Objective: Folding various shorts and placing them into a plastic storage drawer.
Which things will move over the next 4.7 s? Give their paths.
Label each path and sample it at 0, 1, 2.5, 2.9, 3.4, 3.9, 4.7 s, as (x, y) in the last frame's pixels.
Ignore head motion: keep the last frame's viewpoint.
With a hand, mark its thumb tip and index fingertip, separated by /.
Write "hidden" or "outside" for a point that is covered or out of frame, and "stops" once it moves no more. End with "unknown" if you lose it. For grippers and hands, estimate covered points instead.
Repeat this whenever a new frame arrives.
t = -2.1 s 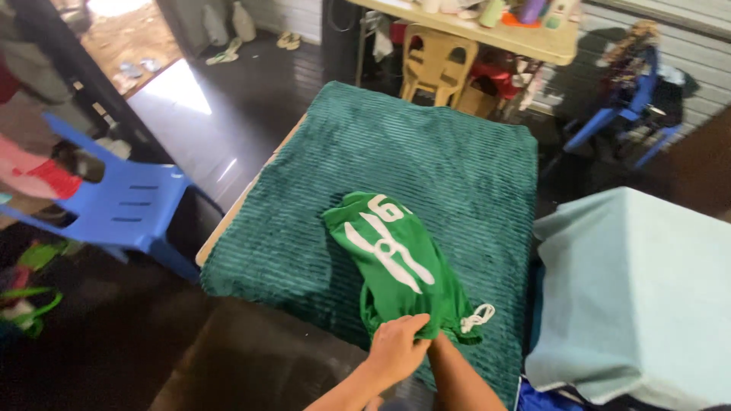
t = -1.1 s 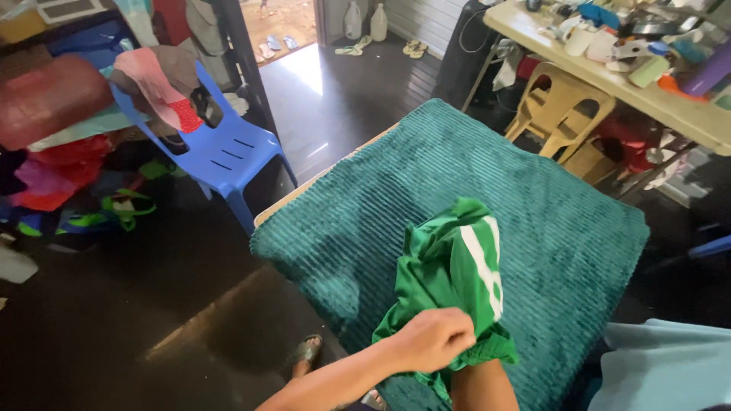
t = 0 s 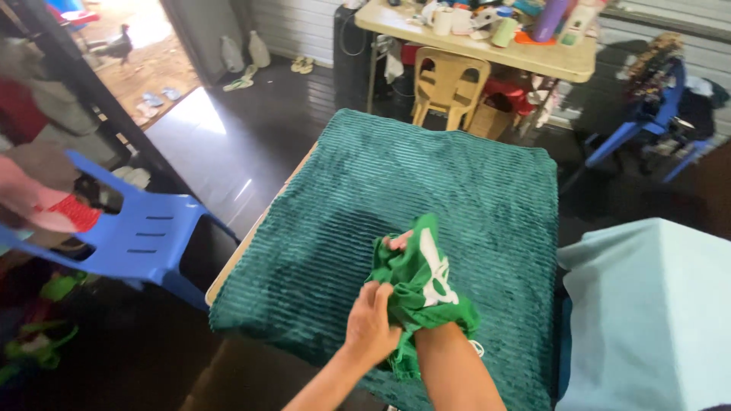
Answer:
green shorts: (420, 285) (413, 240) (407, 264) (396, 275) (414, 292) (417, 277) (381, 199)
left hand: (401, 323)/(393, 290) (321, 187)/(330, 192) (327, 252)/(334, 255) (321, 195)/(326, 201) (445, 323)/(440, 321) (405, 266)/(404, 272) (337, 122)/(332, 129)
right hand: (426, 228)/(414, 242) (529, 194)/(533, 196) (546, 280)/(555, 277) (523, 288)/(542, 278) (371, 281)/(369, 275) (378, 260)/(371, 253) (540, 200)/(574, 197)

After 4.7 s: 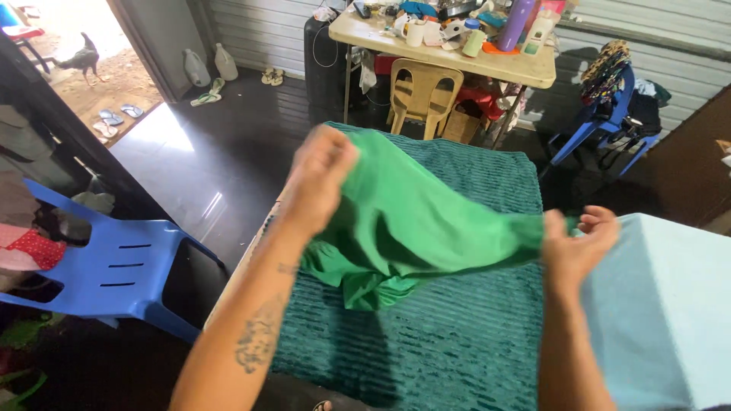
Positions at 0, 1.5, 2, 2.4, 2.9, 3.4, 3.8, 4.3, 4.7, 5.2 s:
green shorts: (400, 223) (391, 216) (376, 190) (385, 212) (347, 159) (376, 244) (376, 262) (395, 275) (400, 286) (383, 271)
left hand: (355, 149)/(349, 155) (290, 153)/(279, 158) (261, 123)/(250, 111) (261, 158)/(275, 152) (188, 93)/(199, 76) (362, 358)/(366, 346) (397, 386)/(397, 373) (445, 404)/(444, 402) (432, 402)/(429, 392) (272, 293)/(249, 282)
right hand: (555, 213)/(589, 209) (536, 129)/(528, 134) (533, 114)/(529, 107) (537, 129)/(526, 132) (494, 62)/(502, 53) (501, 215)/(508, 212) (483, 251)/(482, 244) (501, 255)/(500, 248) (497, 263)/(514, 246) (426, 339)/(440, 318)

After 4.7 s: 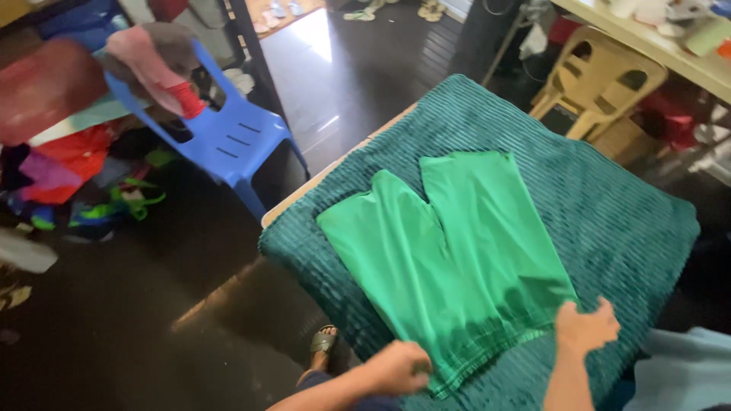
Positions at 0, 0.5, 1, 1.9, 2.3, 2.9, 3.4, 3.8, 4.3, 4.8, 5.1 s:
green shorts: (451, 268) (442, 247) (418, 252) (416, 268) (450, 230) (472, 238) (472, 243) (434, 292) (424, 298) (428, 294) (424, 280)
left hand: (424, 381)/(427, 372) (337, 214)/(324, 196) (306, 233)/(303, 231) (306, 220)/(310, 219) (404, 144)/(417, 141) (456, 180)/(460, 142) (424, 190)/(422, 185) (378, 241)/(381, 234) (387, 232)/(382, 218) (400, 261)/(415, 233) (393, 252)/(404, 226)
right hand: (573, 305)/(605, 299) (451, 329)/(474, 319) (404, 373)/(424, 342) (417, 401)/(423, 385) (502, 344)/(506, 341) (507, 326)/(523, 351) (500, 331)/(503, 329) (498, 404)/(502, 400) (492, 399)/(495, 399) (490, 399)/(497, 400) (472, 326)/(491, 333)

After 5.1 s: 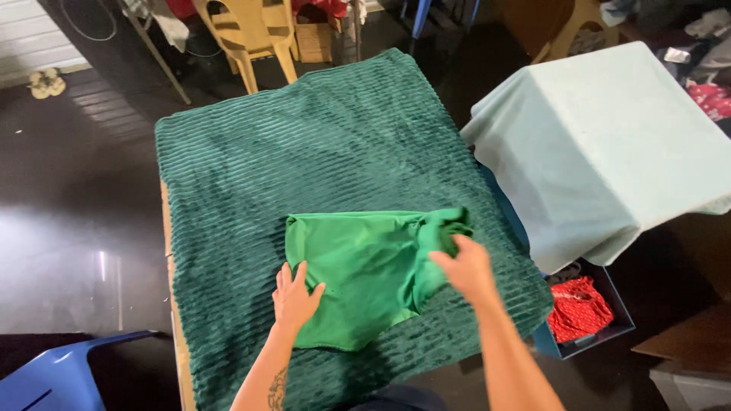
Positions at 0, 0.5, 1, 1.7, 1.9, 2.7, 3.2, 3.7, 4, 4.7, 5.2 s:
green shorts: (368, 272) (341, 280) (333, 278) (329, 276) (330, 280) (337, 283) (355, 303) (403, 307) (479, 292) (712, 364) (705, 402)
left hand: (323, 286)/(301, 261) (308, 247)/(318, 256) (304, 267)/(284, 253) (307, 270)/(271, 258) (301, 273)/(296, 273) (305, 297)/(311, 287) (308, 314)/(320, 307) (338, 307)/(352, 299) (385, 317)/(459, 302) (630, 364)/(596, 334) (601, 387)/(578, 358)
right hand: (432, 254)/(442, 241) (317, 277)/(326, 260) (316, 297)/(320, 277) (344, 298)/(358, 267) (365, 285)/(383, 263) (388, 292)/(377, 285) (379, 298)/(377, 273) (470, 328)/(465, 300) (541, 360)/(524, 326) outside/(711, 359) outside/(727, 351)

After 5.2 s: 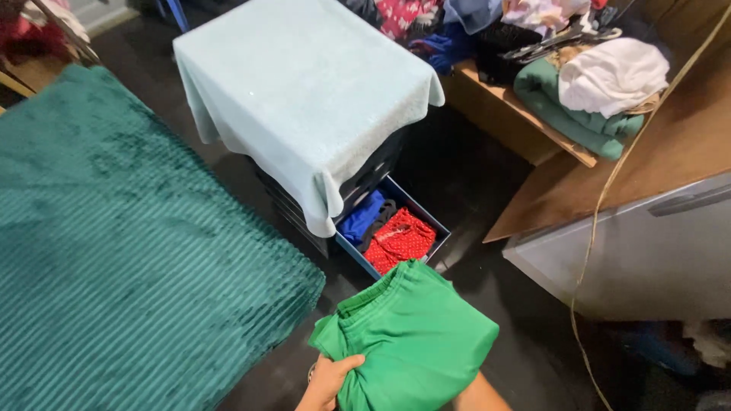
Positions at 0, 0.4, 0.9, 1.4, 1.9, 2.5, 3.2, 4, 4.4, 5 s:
green shorts: (409, 340) (403, 266) (386, 182) (369, 219) (372, 214) (370, 223) (372, 231) (404, 255) stops
red polka-dot shorts: (400, 240) (400, 240) (400, 240) (400, 240) (400, 240) (400, 240) (400, 240) (411, 262) (417, 263) (410, 256)
left hand: (359, 358)/(348, 333) (376, 306)/(367, 291) (366, 228)/(359, 218) (342, 234)/(340, 237) (384, 235)/(381, 223) (378, 227)/(355, 203) (356, 260)/(346, 221) (434, 301)/(412, 273) (396, 267)/(392, 254) (437, 295)/(419, 266)
right hand: (462, 285)/(413, 282) (423, 270)/(413, 258) (398, 195)/(390, 189) (384, 199)/(381, 188) (381, 218)/(376, 210) (364, 212)/(363, 194) (362, 222)/(361, 197) (420, 246)/(420, 236) (408, 262)/(404, 245) (407, 258)/(398, 237)

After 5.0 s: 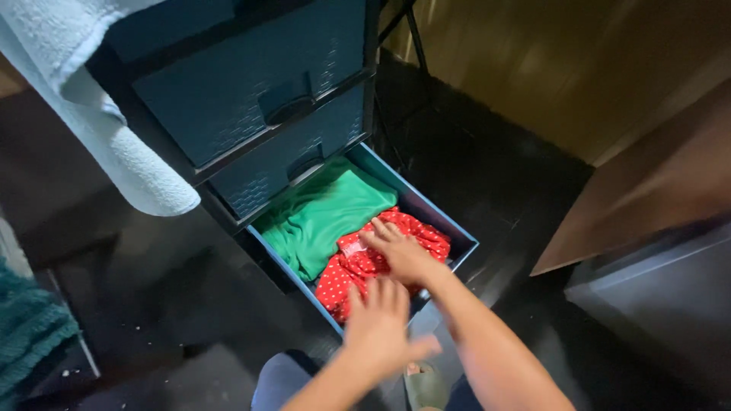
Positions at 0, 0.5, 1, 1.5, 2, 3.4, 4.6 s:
blue plastic drawer: (360, 245) (345, 236) (323, 207) (313, 205) (291, 188) stops
red polka-dot shorts: (377, 263) (320, 186) (320, 186) (320, 186) hidden hidden hidden
blue plastic drawer: hidden hidden hidden (320, 259) (345, 253) (346, 262) (340, 303)
black shorts: hidden hidden hidden hidden (316, 227) (346, 236) (333, 196)
left hand: (432, 349)/(395, 283) (385, 324)/(383, 316) (305, 239)/(301, 210) (284, 224)/(278, 193) (277, 215)/(286, 193) (314, 261)/(309, 242) (305, 170)/(301, 135)
right hand: (378, 274)/(361, 232) (419, 208)/(430, 178) (402, 214)/(414, 186) (325, 261)/(336, 249) (373, 250)/(354, 264) (404, 262)/(378, 288) (376, 262)/(379, 258)

